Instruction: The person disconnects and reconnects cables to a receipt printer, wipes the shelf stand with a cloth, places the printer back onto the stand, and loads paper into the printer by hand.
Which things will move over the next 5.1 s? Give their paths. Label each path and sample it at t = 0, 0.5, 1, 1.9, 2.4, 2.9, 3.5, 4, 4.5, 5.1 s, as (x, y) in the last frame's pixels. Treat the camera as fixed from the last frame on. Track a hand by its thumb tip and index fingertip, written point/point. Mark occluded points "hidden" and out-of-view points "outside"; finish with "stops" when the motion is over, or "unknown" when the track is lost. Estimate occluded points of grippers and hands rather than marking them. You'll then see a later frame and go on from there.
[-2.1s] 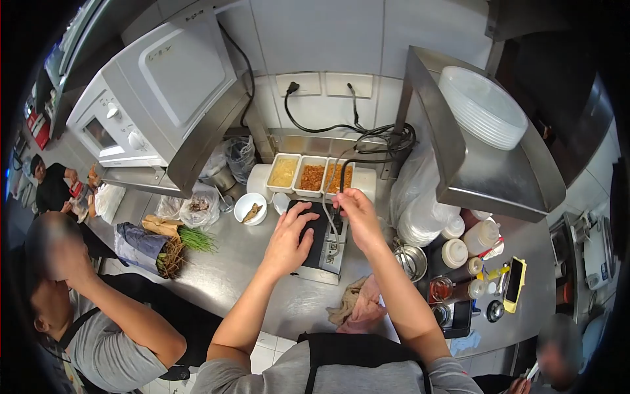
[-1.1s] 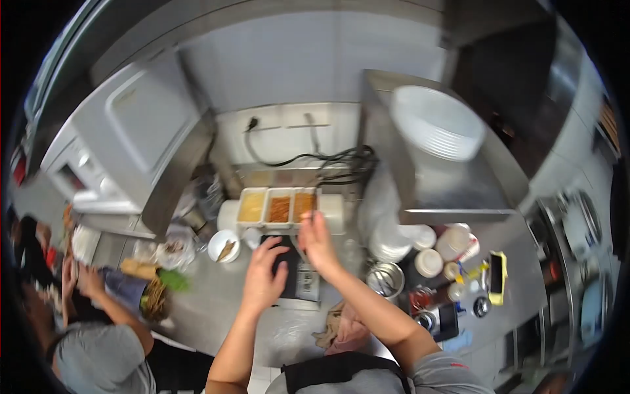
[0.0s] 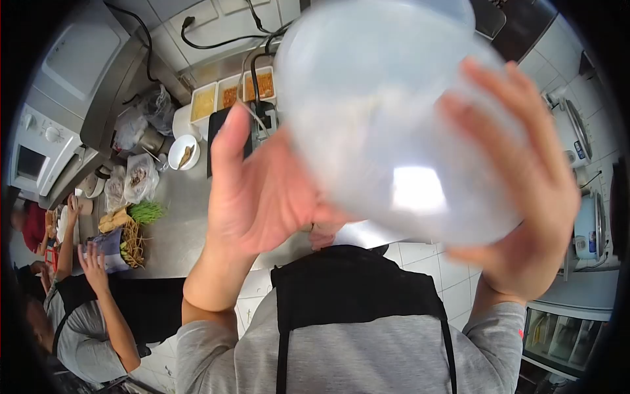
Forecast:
black Epson receipt printer: (241, 126) (241, 126) (241, 126) (241, 126) (241, 126) (241, 126) (241, 126) (227, 126) (236, 124) (250, 131)
stack of clear plastic lids: (394, 123) (272, 259) (285, 255) (358, 235) (291, 247) (274, 236) (237, 229) stops
single clear plastic lid: hidden (329, 229) (351, 231) hidden hidden hidden hidden hidden hidden hidden
blue cloth: (454, 217) (454, 217) (454, 217) (443, 214) (439, 213) (289, 209) (322, 224) (347, 222) stops
left hand: (199, 112)/(327, 93) (248, 273)/(255, 252) (264, 277)/(267, 257) (318, 256)/(325, 236) (283, 260)/(236, 259) (251, 246)/(239, 228) (216, 228)/(213, 208) (256, 170)/(228, 122) (257, 174)/(235, 123) (256, 173)/(236, 122)
right hand: (414, 230)/(440, 103) (349, 258)/(333, 225) (377, 231)/(373, 218) (452, 225)/(441, 211) (454, 225)/(451, 209) (315, 220)/(294, 200) (326, 219)/(317, 218) (257, 134)/(259, 137) (275, 156)/(265, 148) (260, 136)/(257, 134)

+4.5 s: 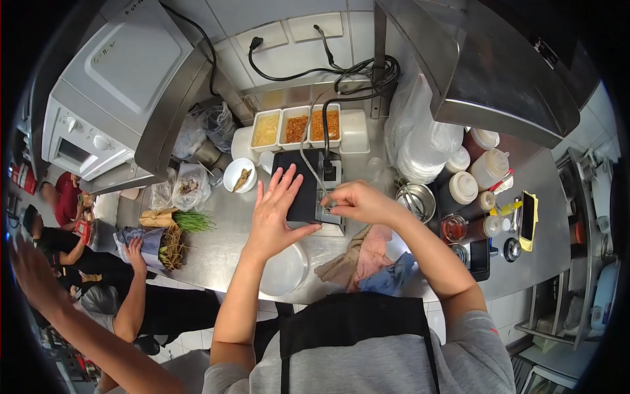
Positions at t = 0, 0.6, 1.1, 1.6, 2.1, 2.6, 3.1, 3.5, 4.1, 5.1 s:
black Epson receipt printer: (307, 192) (315, 194) (320, 185) (319, 190) (320, 188) (322, 188) (322, 190) (332, 192) (324, 192) (323, 184)
grey data cable: (312, 171) (310, 164) (321, 169) (334, 176) (334, 176) (334, 176) (334, 176) (334, 176) (334, 176) (264, 150)
black power cord: (326, 133) (326, 133) (326, 133) (324, 128) (324, 118) (317, 114) (320, 115) (322, 111) (364, 109) (365, 158)
left hand: (316, 229)/(302, 176) (315, 228)/(303, 175) (272, 153)/(278, 150) (329, 220)/(295, 148) (335, 219)/(293, 149) (345, 224)/(297, 149) (351, 223)/(301, 151) (354, 221)/(305, 152) (323, 161)/(300, 135) (271, 129)/(281, 117)
right hand: (336, 214)/(327, 203) (326, 196)/(323, 192) (367, 175)/(361, 158) (317, 143)/(318, 153) (317, 135)/(324, 150) (320, 134)/(326, 142) (321, 136)/(327, 141) (326, 132)/(331, 141) (362, 105)/(362, 107) (379, 204)/(377, 189)

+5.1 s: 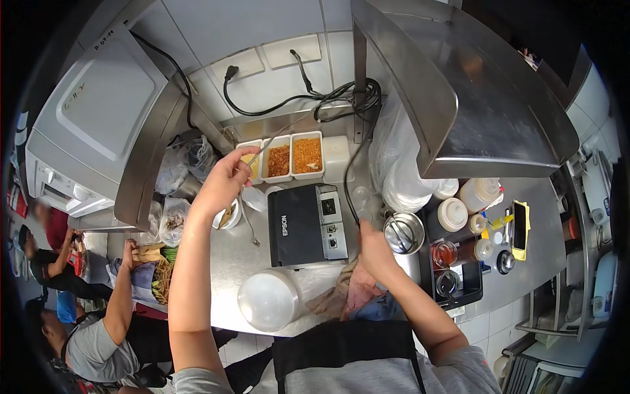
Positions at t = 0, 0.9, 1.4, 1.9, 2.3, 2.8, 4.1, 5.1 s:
black Epson receipt printer: (307, 226) (307, 226) (305, 225) (305, 224) (304, 223) (305, 227) (300, 238) (303, 236)
pink cloth: (361, 289) (359, 290) (353, 270) (352, 267) (361, 264) (369, 285) stops
black power cord: (348, 192) (338, 185) (338, 185) (338, 185) (338, 185) (337, 176) (323, 151) (332, 166)
left hand: (250, 171)/(259, 156) (276, 255)/(262, 216) (301, 272)/(298, 255) unknown
right hand: (366, 238)/(363, 222) (367, 278)/(366, 266) (346, 236)/(339, 230) (353, 256)/(342, 251) (361, 260)/(357, 255) (358, 205)/(356, 197) (319, 153)/(315, 158) (317, 174)/(320, 168)

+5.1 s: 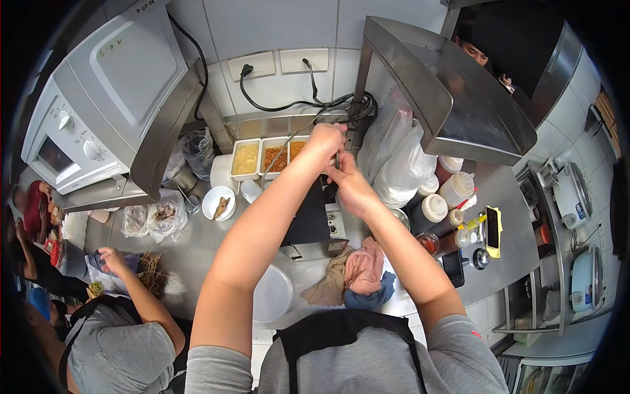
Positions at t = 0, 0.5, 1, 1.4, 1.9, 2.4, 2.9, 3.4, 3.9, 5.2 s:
black power cord: (337, 160) (333, 166) (332, 159) (332, 165) (327, 124) (322, 140) (327, 144) (322, 135) (328, 139) (319, 154)
left hand: (340, 122)/(346, 131) (340, 123)/(344, 129) (338, 130)/(335, 135) (335, 124)/(338, 128) (335, 125)/(334, 118) (310, 173)/(307, 163) (304, 172)/(300, 154) (302, 174)/(304, 159) (301, 173)/(302, 158) (284, 173)/(287, 158)
right hand: (326, 164)/(328, 159) (324, 158)/(326, 151) (321, 162)/(321, 158) (328, 150)/(324, 157) (326, 153)/(318, 159) (324, 142)/(316, 157) (331, 150)/(321, 165) (319, 137)/(317, 156) (332, 143)/(324, 165) (350, 216)/(356, 202)

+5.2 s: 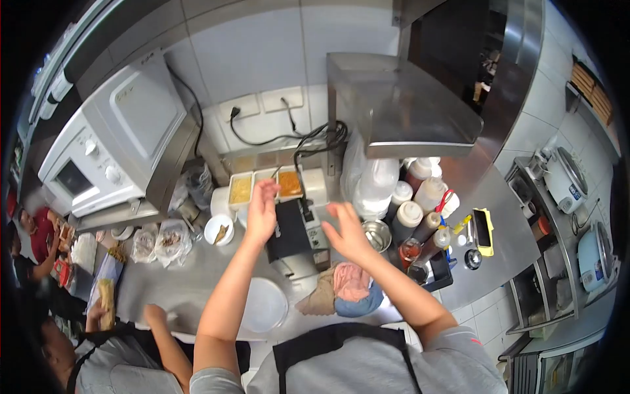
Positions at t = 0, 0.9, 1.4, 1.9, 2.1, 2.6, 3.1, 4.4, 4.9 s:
stack of clear plastic lids: (263, 304) (263, 304) (263, 304) (263, 304) (263, 304) (263, 304) (263, 304) (272, 303) (304, 262)
pink cloth: (351, 281) (468, 184) (385, 84) (334, 62) (348, 79) (377, 254) (363, 290) (364, 297) (364, 297)
left hand: (269, 195)/(270, 183) (228, 261)/(227, 253) (231, 264)/(235, 258) (232, 267)/(233, 262) (240, 266)/(243, 260) (242, 269)/(245, 263) (234, 283)/(226, 274) (266, 330)/(245, 298) (289, 287)/(256, 249)
right hand: (325, 225)/(329, 213) (491, 84)/(468, 83) (375, 81)/(398, 76) (335, 67)/(334, 60) (347, 80)/(349, 66) (395, 246)/(385, 235) (331, 313)/(325, 294) (298, 317)/(290, 272) (337, 278)/(349, 213)

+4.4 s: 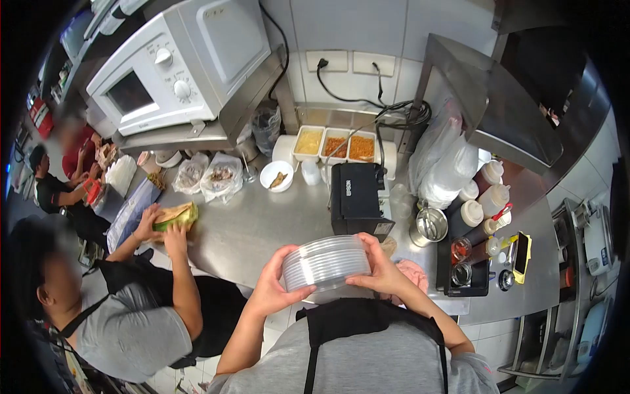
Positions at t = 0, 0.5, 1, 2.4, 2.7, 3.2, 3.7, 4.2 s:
stack of clear plastic lids: (326, 263) (385, 225) (522, 54) (483, 77) stops
grey data cable: (333, 151) (333, 151) hidden (342, 153) (421, 132) (416, 156) (370, 177) (364, 184)
left hand: (314, 289)/(301, 250) (373, 248)/(344, 198) (501, 1)/(490, 25) (348, 139)/(346, 143) (431, 141)/(423, 138) (431, 173)/(422, 163) (392, 174)/(379, 169) (382, 170)/(370, 166)
right hand: (348, 283)/(353, 235) (417, 251)/(446, 189) (551, 109)/(562, 67) (398, 216)/(395, 209) (424, 163)/(420, 155) (419, 183)/(419, 181) (388, 205)/(391, 205) (384, 203)/(393, 202)

